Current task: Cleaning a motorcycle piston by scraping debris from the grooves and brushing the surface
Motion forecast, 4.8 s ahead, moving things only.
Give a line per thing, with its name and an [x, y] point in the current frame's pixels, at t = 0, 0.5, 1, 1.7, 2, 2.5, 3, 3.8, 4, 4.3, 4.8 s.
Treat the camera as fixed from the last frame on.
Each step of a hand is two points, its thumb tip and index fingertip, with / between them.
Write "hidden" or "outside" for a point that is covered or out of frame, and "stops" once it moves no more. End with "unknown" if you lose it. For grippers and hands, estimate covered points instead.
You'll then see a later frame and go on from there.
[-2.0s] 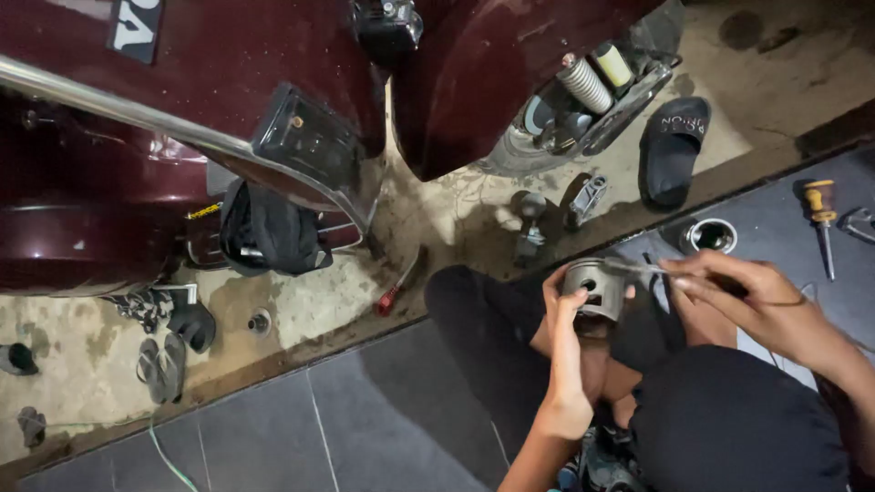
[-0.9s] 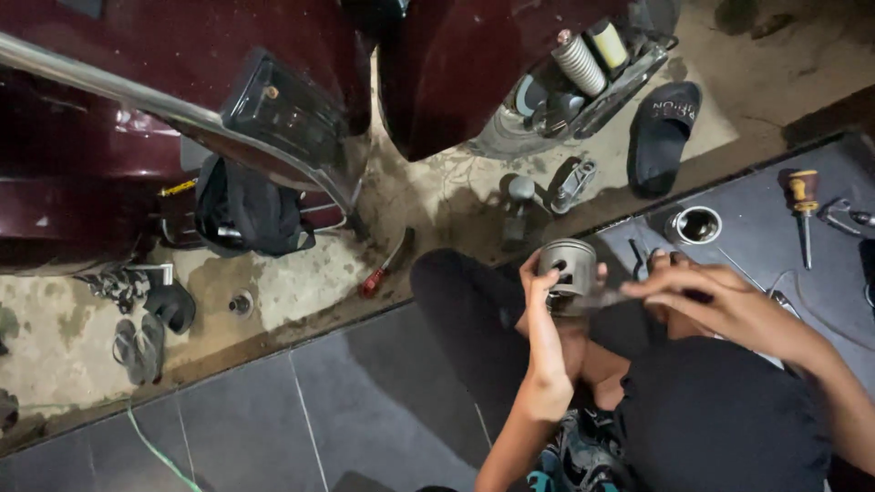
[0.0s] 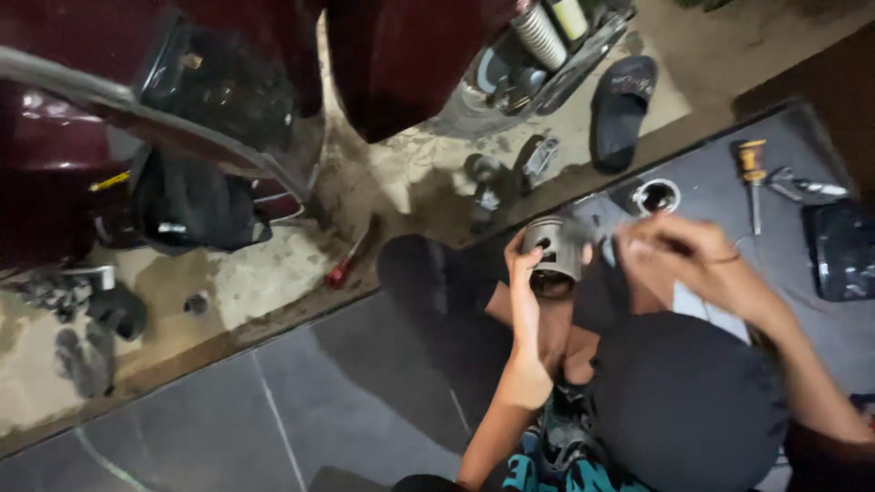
silver metal piston: [552, 254] [567, 255] [565, 263] [562, 260] [563, 259] [567, 254] [601, 256] [585, 241] [565, 235] [580, 241] [586, 246]
small wire brush: [610, 235] [621, 229] [620, 241] [613, 230] [619, 252] [623, 239] [618, 215] [624, 207] [620, 246] [618, 261] [623, 261]
left hand: [542, 253]/[531, 234] [554, 250]/[545, 233] [551, 257]/[546, 240] [551, 246]/[544, 228] [553, 249]/[543, 230] [561, 245]/[548, 223] [587, 254]/[594, 208] [579, 239]/[582, 204] [551, 233]/[555, 199] [567, 246]/[570, 207] [573, 246]/[574, 212]
right hand: [638, 257]/[630, 254] [648, 252]/[636, 243] [643, 263]/[645, 270] [636, 240]/[623, 240] [635, 262]/[625, 260] [640, 244]/[630, 241] [631, 238]/[621, 207] [641, 233]/[642, 206] [655, 265]/[631, 248] [653, 286]/[625, 266] [659, 291]/[633, 263]

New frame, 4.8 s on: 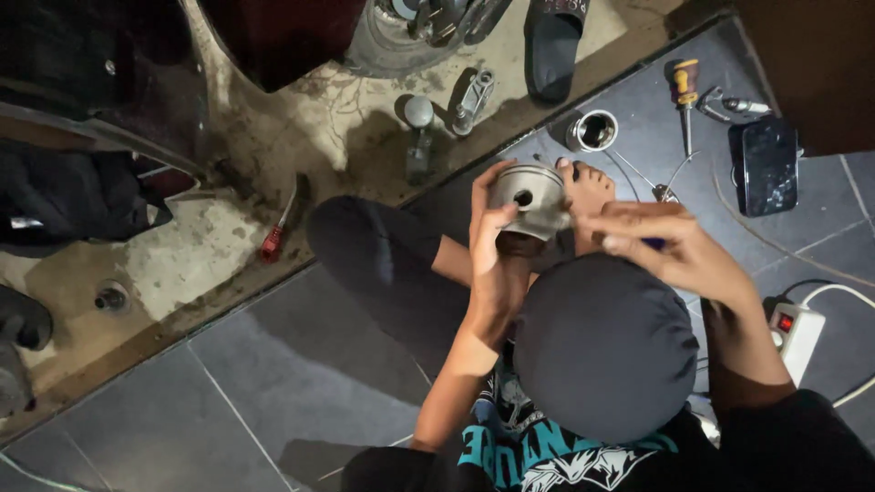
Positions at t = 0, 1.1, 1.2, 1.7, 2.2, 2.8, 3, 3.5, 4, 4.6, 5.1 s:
silver metal piston: [528, 206] [521, 208] [517, 208] [526, 211] [520, 210] [512, 207] [512, 206] [523, 197] [517, 195] [512, 196] [522, 192]
small wire brush: [567, 220] [571, 200] [566, 214] [582, 205] [569, 184] [564, 198] [558, 176] [574, 160] [559, 170] [563, 174] [574, 165]
left hand: [513, 208]/[512, 167] [507, 204]/[498, 170] [503, 203]/[496, 169] [513, 207]/[503, 169] [509, 204]/[497, 170] [498, 203]/[486, 171] [502, 201]/[488, 171] [511, 184]/[499, 157] [500, 197]/[494, 165] [490, 202]/[488, 173] [496, 191]/[498, 163]
right hand: [606, 250]/[578, 221] [613, 221]/[586, 222] [602, 232]/[573, 216] [607, 228]/[590, 227] [596, 215]/[577, 186] [590, 202]/[563, 173] [585, 209]/[562, 178] [600, 193]/[582, 160] [580, 200]/[556, 169] [592, 213]/[574, 191] [606, 201]/[585, 164]

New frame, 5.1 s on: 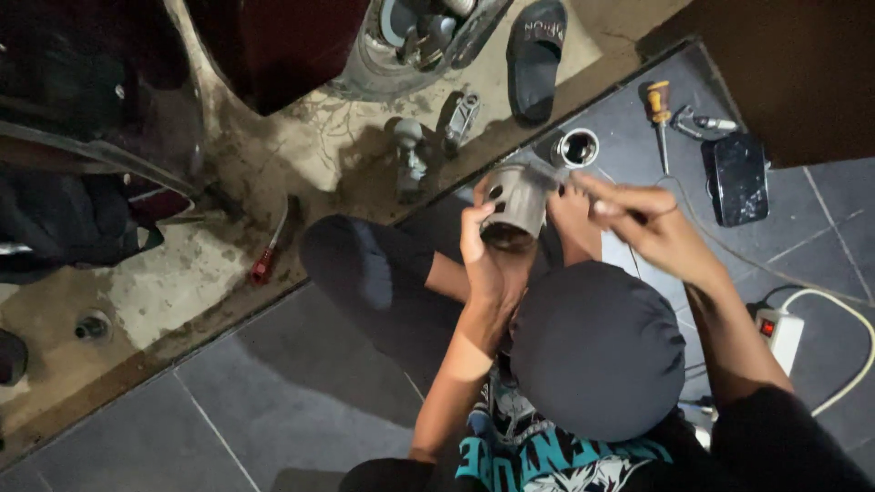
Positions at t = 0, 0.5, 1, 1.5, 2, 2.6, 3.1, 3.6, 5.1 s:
small wire brush: [563, 178] [564, 167] [568, 188] [561, 205] [549, 214] [542, 211] [540, 213] [539, 214] [563, 194]
left hand: [490, 204]/[491, 178] [489, 203]/[481, 159] [495, 198]/[496, 154] [487, 200]/[493, 164] [473, 204]/[485, 171] [482, 193]/[480, 166] [484, 188]/[478, 162] [480, 196]/[478, 176] [489, 183]/[493, 169]
right hand: [595, 211]/[573, 177] [603, 199]/[578, 171] [601, 218]/[576, 202] [595, 230]/[569, 201] [583, 242]/[554, 215] [586, 239]/[553, 214] [571, 237]/[545, 217] [568, 242]/[540, 234] [580, 225]/[559, 207]

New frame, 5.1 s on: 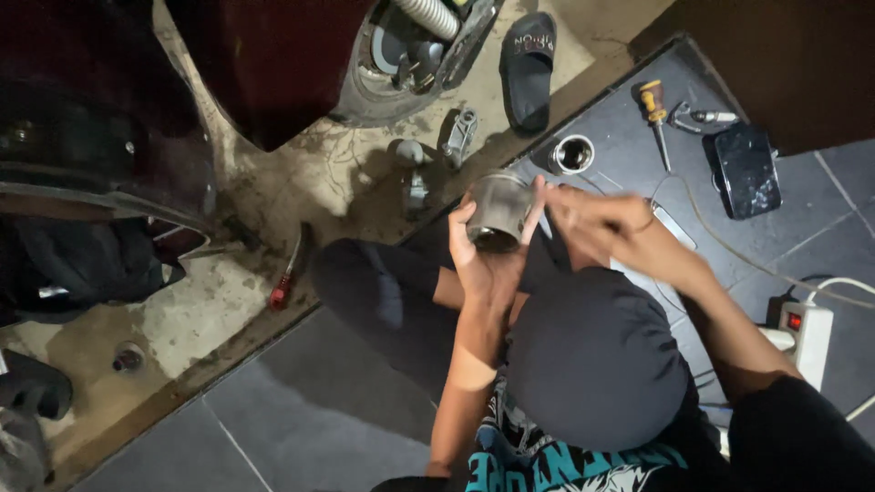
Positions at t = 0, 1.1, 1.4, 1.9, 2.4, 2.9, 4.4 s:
small wire brush: [547, 197] [537, 185] [540, 194] [541, 189] [531, 187] [526, 192] [525, 191]
left hand: [476, 192]/[479, 178] [483, 205]/[463, 182] [459, 205]/[459, 179] [465, 213]/[465, 170] [482, 218]/[471, 178] [508, 232]/[471, 176] [471, 228]/[463, 176]
right hand: [567, 226]/[544, 210] [567, 215]/[540, 203] [571, 222]/[543, 205] [574, 214]/[547, 196] [573, 218]/[543, 189] [568, 220]/[533, 190] [562, 242]/[529, 217]

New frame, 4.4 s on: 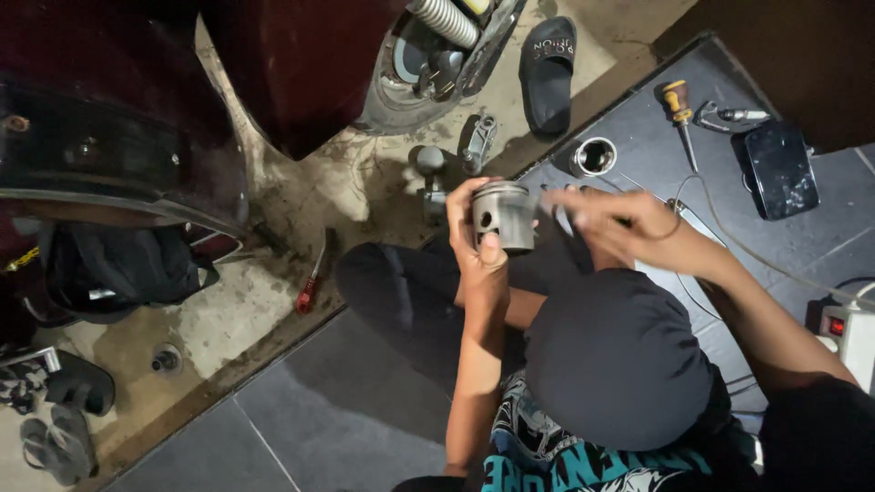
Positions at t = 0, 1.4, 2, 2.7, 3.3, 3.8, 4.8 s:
small wire brush: [544, 198] [543, 188] [532, 213] [536, 184] [540, 185] [541, 178] [533, 185]
left hand: [491, 234]/[483, 184] [528, 247]/[476, 174] [521, 250]/[460, 185] [523, 271]/[475, 188] [525, 250]/[475, 171] [533, 238]/[477, 170] [508, 240]/[466, 182]
right hand: [582, 248]/[549, 224] [570, 216]/[540, 189] [562, 246]/[551, 256] [574, 202]/[536, 180] [583, 215]/[547, 190] [578, 236]/[537, 216] [574, 209]/[544, 185]

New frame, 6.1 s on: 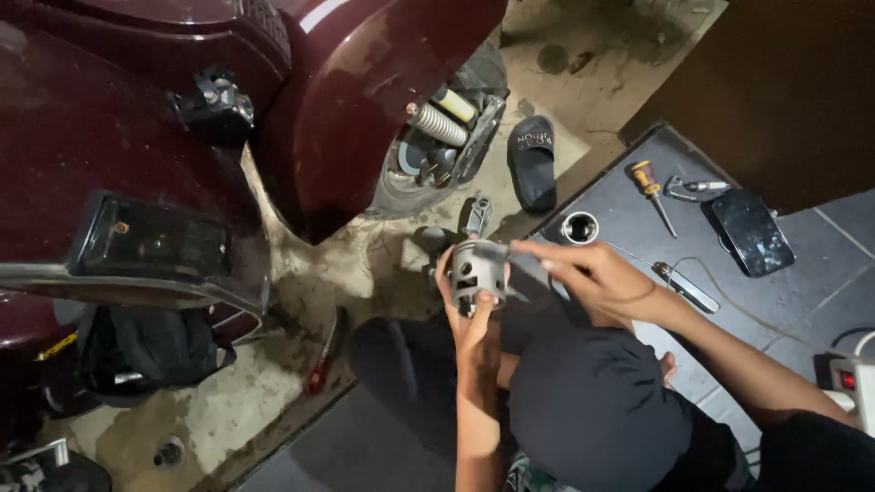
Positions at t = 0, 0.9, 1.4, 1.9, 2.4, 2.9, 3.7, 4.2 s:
small wire brush: [511, 250] [500, 280] [500, 281] [502, 280] [508, 276] [514, 270] [507, 271] [518, 252]
left hand: [487, 292]/[450, 246] [488, 298]/[457, 243] [478, 309]/[453, 246] [485, 304]/[457, 256] [519, 327]/[474, 249] [510, 316]/[489, 253] [499, 313]/[452, 262] [507, 297]/[471, 249]
right hand: [545, 266]/[515, 252] [540, 292]/[507, 272] [538, 303]/[516, 299] [541, 300]/[518, 305] [540, 295]/[508, 278] [546, 290]/[514, 279] [539, 291]/[506, 272] [544, 269]/[513, 243]

